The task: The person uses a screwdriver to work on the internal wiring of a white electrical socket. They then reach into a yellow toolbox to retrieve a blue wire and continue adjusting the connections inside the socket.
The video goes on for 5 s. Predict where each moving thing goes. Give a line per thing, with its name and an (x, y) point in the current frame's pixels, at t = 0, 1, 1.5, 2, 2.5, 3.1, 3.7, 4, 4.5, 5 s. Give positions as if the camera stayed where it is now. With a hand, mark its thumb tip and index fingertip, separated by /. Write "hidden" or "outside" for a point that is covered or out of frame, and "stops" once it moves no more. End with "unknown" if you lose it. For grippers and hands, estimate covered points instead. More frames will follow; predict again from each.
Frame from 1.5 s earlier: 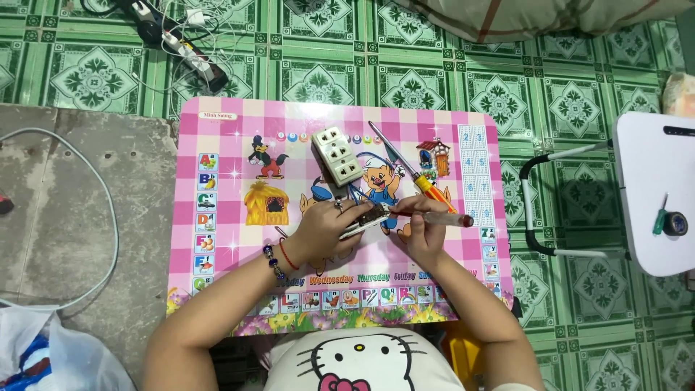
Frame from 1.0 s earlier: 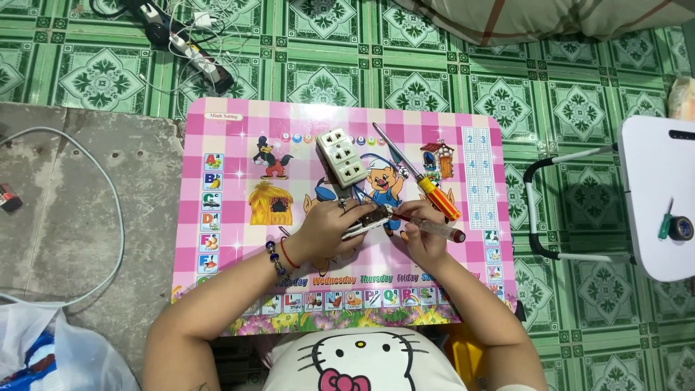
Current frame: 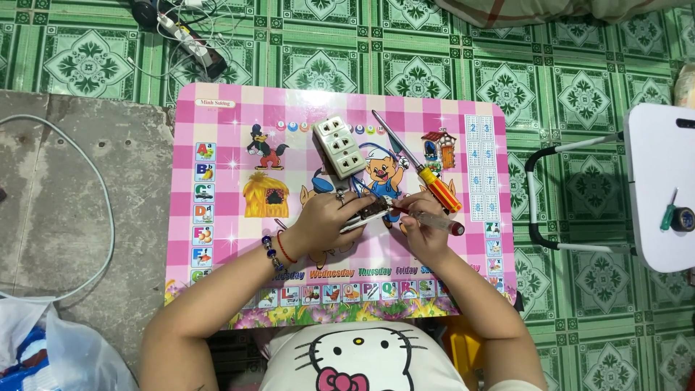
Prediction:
clear tester screwdriver with red cap: (429, 218) (431, 221) (429, 222) (433, 218) (434, 223) (428, 230) (423, 231) stops
right hand: (404, 218)/(410, 211) (406, 221)/(409, 213) (404, 223)/(408, 215) (410, 218)/(410, 212) (414, 223)/(413, 216) (404, 230)/(409, 222) (395, 230)/(402, 219) stops

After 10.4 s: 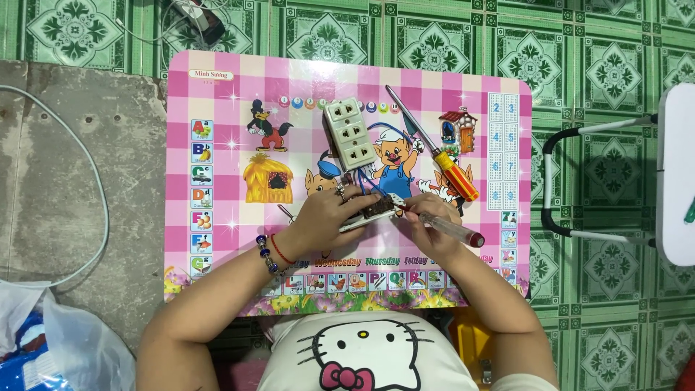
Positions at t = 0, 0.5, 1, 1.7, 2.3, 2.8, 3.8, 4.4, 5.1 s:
clear tester screwdriver with red cap: (442, 225) (442, 227) (445, 227) (443, 227) (444, 224) (443, 230) (463, 211) (457, 191) (464, 335)
right hand: (408, 212)/(412, 210) (412, 209)/(406, 206) (416, 212)/(414, 212) (414, 210)/(412, 204) (412, 209)/(410, 208) (412, 212)/(414, 209) (423, 202)/(424, 203) (428, 196)/(420, 187) (460, 344)/(473, 332)

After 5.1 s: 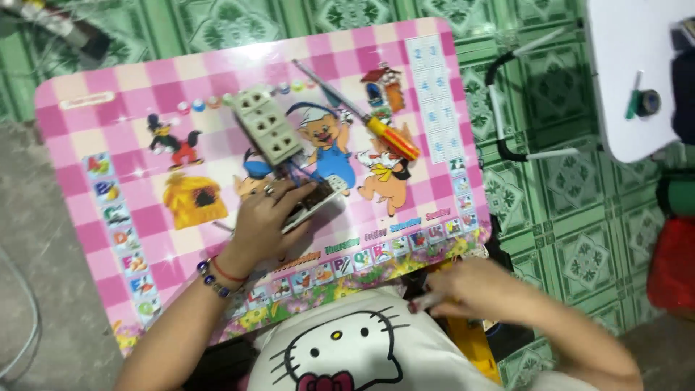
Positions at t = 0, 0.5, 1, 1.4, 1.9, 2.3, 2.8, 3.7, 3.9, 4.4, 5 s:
clear tester screwdriver with red cap: (434, 298) (482, 267) (526, 233) (521, 228) (498, 205) (376, 200) (367, 184) (370, 180) (401, 164) (365, 185) (362, 202)
yellow toolbox: (471, 342) (478, 320) (483, 288) (478, 286) (381, 381) stops
right hand: (433, 308)/(442, 293) (478, 293)/(494, 288) (514, 245)/(521, 245) (513, 235)/(512, 241) (490, 212)/(469, 198) (349, 211)/(361, 207) (347, 194)/(350, 192) (356, 190)/(355, 184) (383, 170)/(383, 164) (348, 191)/(353, 188) (347, 215)/(345, 209)

